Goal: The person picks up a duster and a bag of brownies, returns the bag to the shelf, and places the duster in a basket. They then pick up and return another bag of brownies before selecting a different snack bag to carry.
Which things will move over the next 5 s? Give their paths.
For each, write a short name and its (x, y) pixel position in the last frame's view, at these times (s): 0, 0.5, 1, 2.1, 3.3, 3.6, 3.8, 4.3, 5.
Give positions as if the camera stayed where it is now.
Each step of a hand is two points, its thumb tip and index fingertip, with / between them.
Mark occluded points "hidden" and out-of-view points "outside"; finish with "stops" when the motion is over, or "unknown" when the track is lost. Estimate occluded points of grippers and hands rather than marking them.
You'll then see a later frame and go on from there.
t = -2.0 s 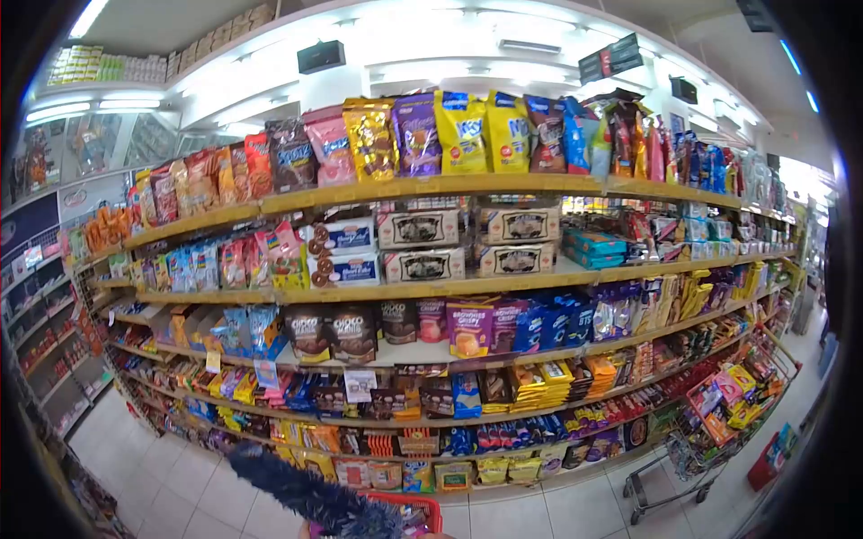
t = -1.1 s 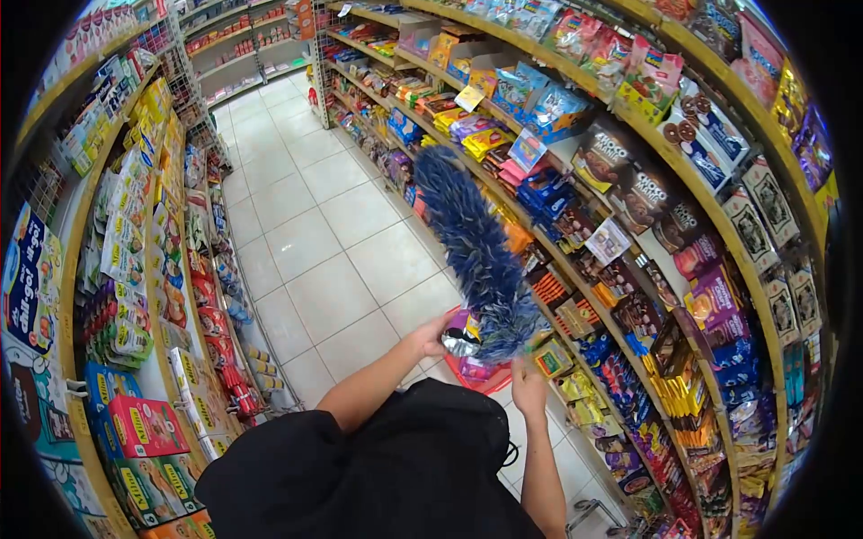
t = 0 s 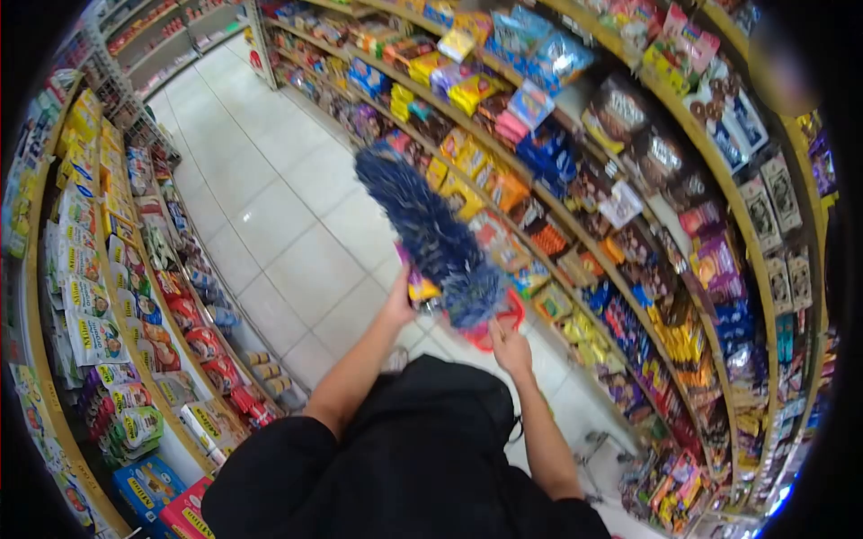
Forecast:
blue feather duster: (434, 243) (484, 302) (478, 293) (663, 309) stops
purple and yellow Brownies Crispy bag: (419, 280) (381, 301) (427, 379) (670, 317) (688, 292) (685, 297) (715, 289) (721, 262) (719, 262)
left hand: (408, 258)/(432, 271) (370, 290)/(389, 294) (422, 372)/(422, 380) (658, 328)/(662, 287) (680, 301)/(675, 282) (679, 305)/(677, 287) (707, 294)/(710, 273) (714, 266)/(715, 245) (713, 267)/(717, 246)
right hand: (491, 323)/(496, 335) (509, 353)/(515, 368) (496, 330)/(499, 328) (670, 324)/(666, 315) (694, 307)/(694, 302) (688, 312)/(690, 304) (715, 304)/(721, 295) (721, 276)/(725, 272) (708, 282)/(710, 281)

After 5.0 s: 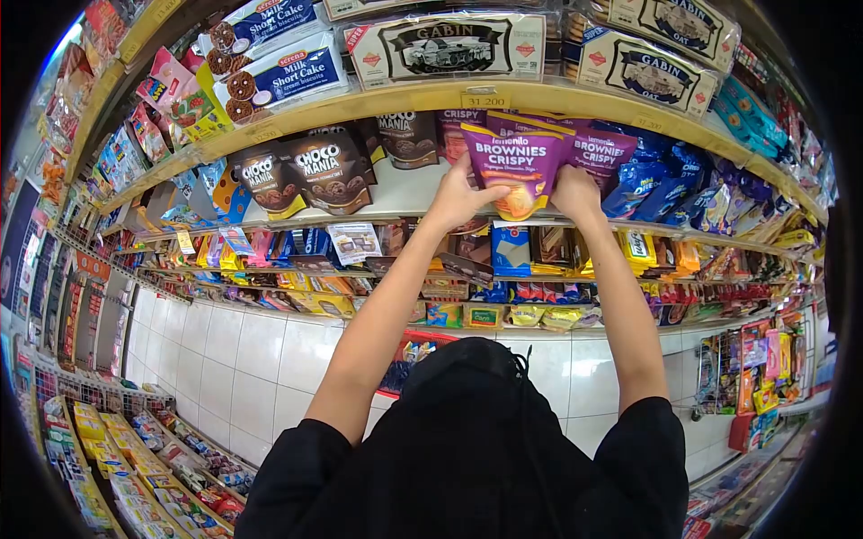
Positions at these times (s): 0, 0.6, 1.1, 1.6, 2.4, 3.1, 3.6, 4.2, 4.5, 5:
purple and yellow Brownies Crispy bag: (514, 168) (526, 164) (531, 172) (537, 169) stops
left hand: (506, 190)/(491, 152) (517, 183)/(501, 150) (525, 212)/(507, 169) (525, 199)/(502, 172) (508, 168)/(479, 148) (527, 173)/(487, 142) (525, 192)/(483, 153) (508, 218)/(504, 210) (506, 216)/(500, 209) (502, 240)/(492, 218)
right hand: (554, 189)/(559, 182) (556, 193)/(554, 179) (544, 201)/(548, 183) (553, 193)/(569, 184) (555, 194)/(576, 182) (538, 199)/(579, 177) (534, 202)/(574, 184) (555, 218)/(562, 215) (554, 214)/(561, 210) (551, 197)/(562, 199)

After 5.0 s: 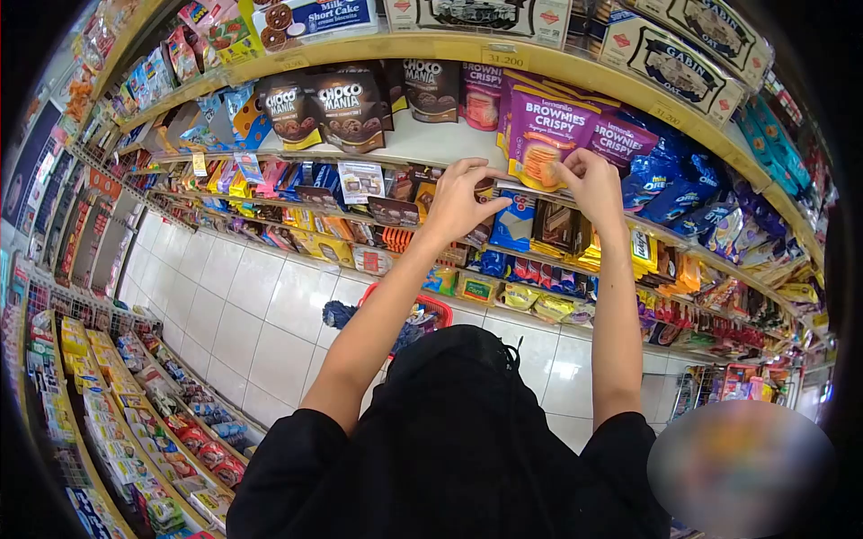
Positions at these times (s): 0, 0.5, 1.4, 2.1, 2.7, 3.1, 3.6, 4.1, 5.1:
purple and yellow Brownies Crispy bag: (550, 140) (547, 139) (589, 118) hidden hidden hidden hidden hidden hidden
left hand: (502, 199)/(497, 176) (364, 337)/(360, 328) (347, 412)/(344, 411) (374, 443)/(367, 429) (379, 440)/(374, 436) (382, 442)/(376, 438) (385, 435)/(377, 431) stops
right hand: (558, 166)/(570, 172) (558, 163)/(572, 172) (431, 449)/(434, 451) (416, 451)/(426, 449) (422, 451)/(430, 452) (423, 452)/(435, 456) (416, 451)/(426, 453) stops

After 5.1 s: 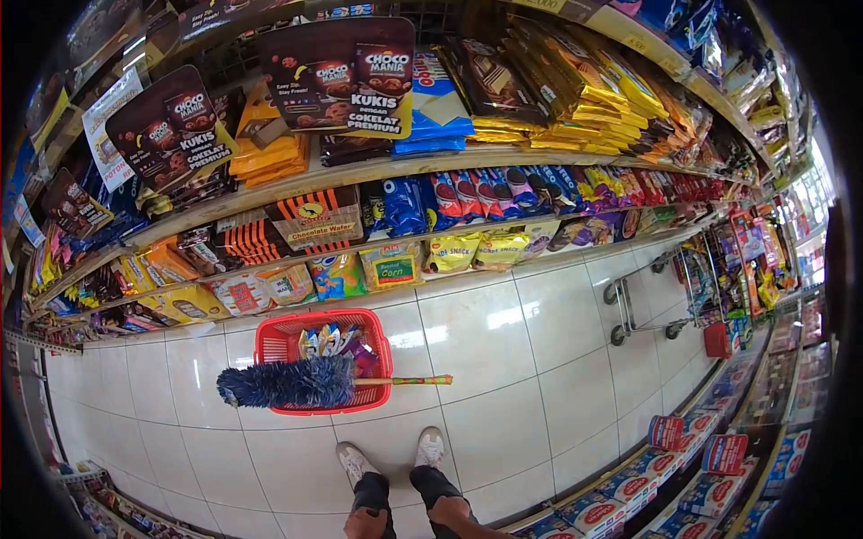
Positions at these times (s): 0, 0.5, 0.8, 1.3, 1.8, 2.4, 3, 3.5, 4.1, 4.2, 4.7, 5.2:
blue feather duster: (294, 383) (294, 383) (294, 383) (294, 383) (299, 387) (517, 442) (482, 481) (494, 476) (498, 474) (495, 474) (519, 430) (131, 509)
purple and pink Brownies Crispy bag: (363, 358) (363, 358) (363, 358) (363, 358) (363, 358) (363, 358) (363, 358) (361, 358) (359, 368) (358, 383) (243, 432) hidden
left hand: (387, 511)/(369, 511) (387, 516)/(374, 517) (387, 520)/(375, 520) (376, 521)/(364, 516) (364, 523)/(356, 519) (350, 433)/(347, 422) (345, 362)/(341, 341) (370, 373)/(374, 362) (358, 380)/(357, 376) (352, 391)/(348, 387) (202, 469)/(207, 454) unknown
right hand: (435, 511)/(445, 507) (434, 514)/(445, 508) (437, 505)/(447, 499) (411, 465)/(414, 457) (365, 386)/(369, 376) (510, 512)/(514, 522) (463, 529)/outside (472, 529)/outside (472, 533)/outside (473, 538)/outside outside outside

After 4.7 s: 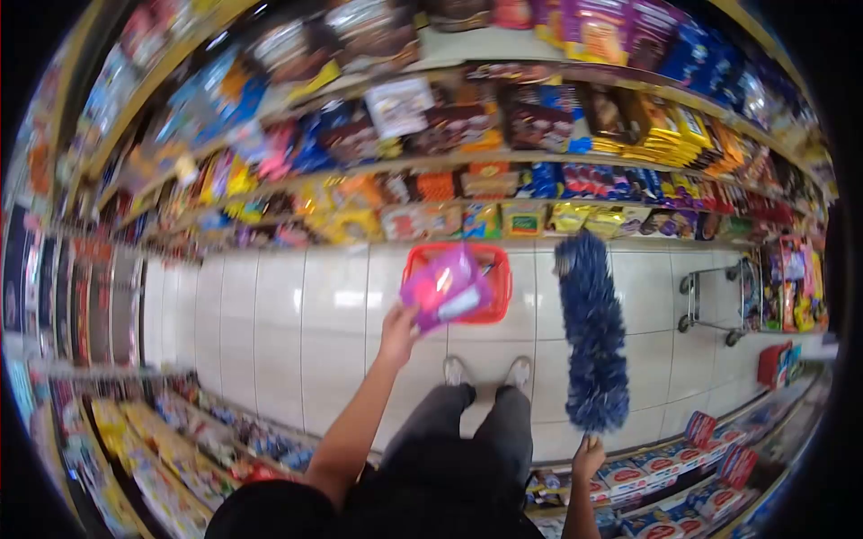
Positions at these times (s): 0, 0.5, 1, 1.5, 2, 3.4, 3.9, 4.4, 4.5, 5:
blue feather duster: (593, 337) (384, 310) (328, 325) (301, 317) (290, 282) (277, 321) (290, 336) (315, 356) (313, 369) (304, 325)
purple and pink Brownies Crispy bag: (446, 287) (304, 335) (302, 269) (301, 348) (305, 347) (310, 364) (259, 381) (247, 377) (239, 382) (245, 385)
left hand: (414, 306)/(414, 301) (281, 348)/(300, 316) (287, 350)/(299, 324) (291, 363)/(289, 345) (291, 366)/(290, 345) (281, 371)/(287, 365) (241, 392)/(240, 383) (229, 386)/(235, 367) (224, 388)/(228, 371) (230, 395)/(232, 389)
right hand: (586, 438)/(589, 444) (540, 409)/(552, 400) (466, 377)/(492, 373) (421, 374)/(441, 372) (393, 357)/(422, 363) (337, 374)/(370, 370) (419, 370)/(438, 364) (428, 378)/(446, 371) (422, 384)/(444, 375) (399, 353)/(426, 342)

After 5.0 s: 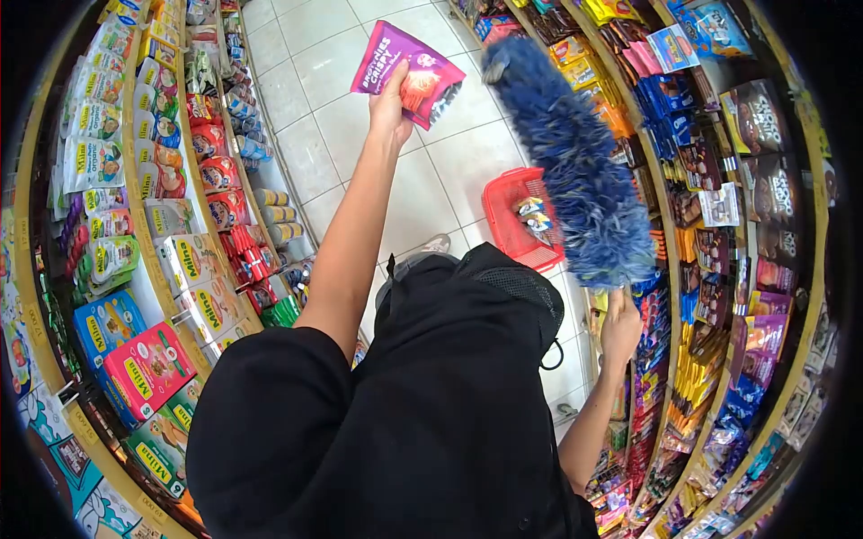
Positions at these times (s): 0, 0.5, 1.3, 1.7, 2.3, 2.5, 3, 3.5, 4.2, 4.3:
blue feather duster: (576, 162) (519, 111) (537, 112) (583, 112) (594, 127) (597, 130) (461, 133) (454, 119) (454, 120) (446, 120)
purple and pink Brownies Crispy bag: (409, 74) (446, 103) (499, 189) (483, 148) (418, 109) (425, 117) (410, 145) (429, 158) (445, 184) (438, 184)
left hand: (405, 64)/(406, 62) (420, 88)/(459, 81) (516, 177)/(519, 163) (450, 128)/(488, 133) (392, 96)/(433, 99) (406, 103)/(430, 104) (382, 111)/(436, 109) (398, 122)/(461, 126) (420, 136)/(475, 142) (407, 131)/(466, 133)
right hand: (616, 289)/(616, 298) (583, 241)/(583, 258) (571, 238)/(569, 253) (597, 236)/(588, 263) (600, 262)/(591, 291) (605, 269)/(597, 297) (535, 241)/(545, 258) (515, 222)/(527, 233) stops

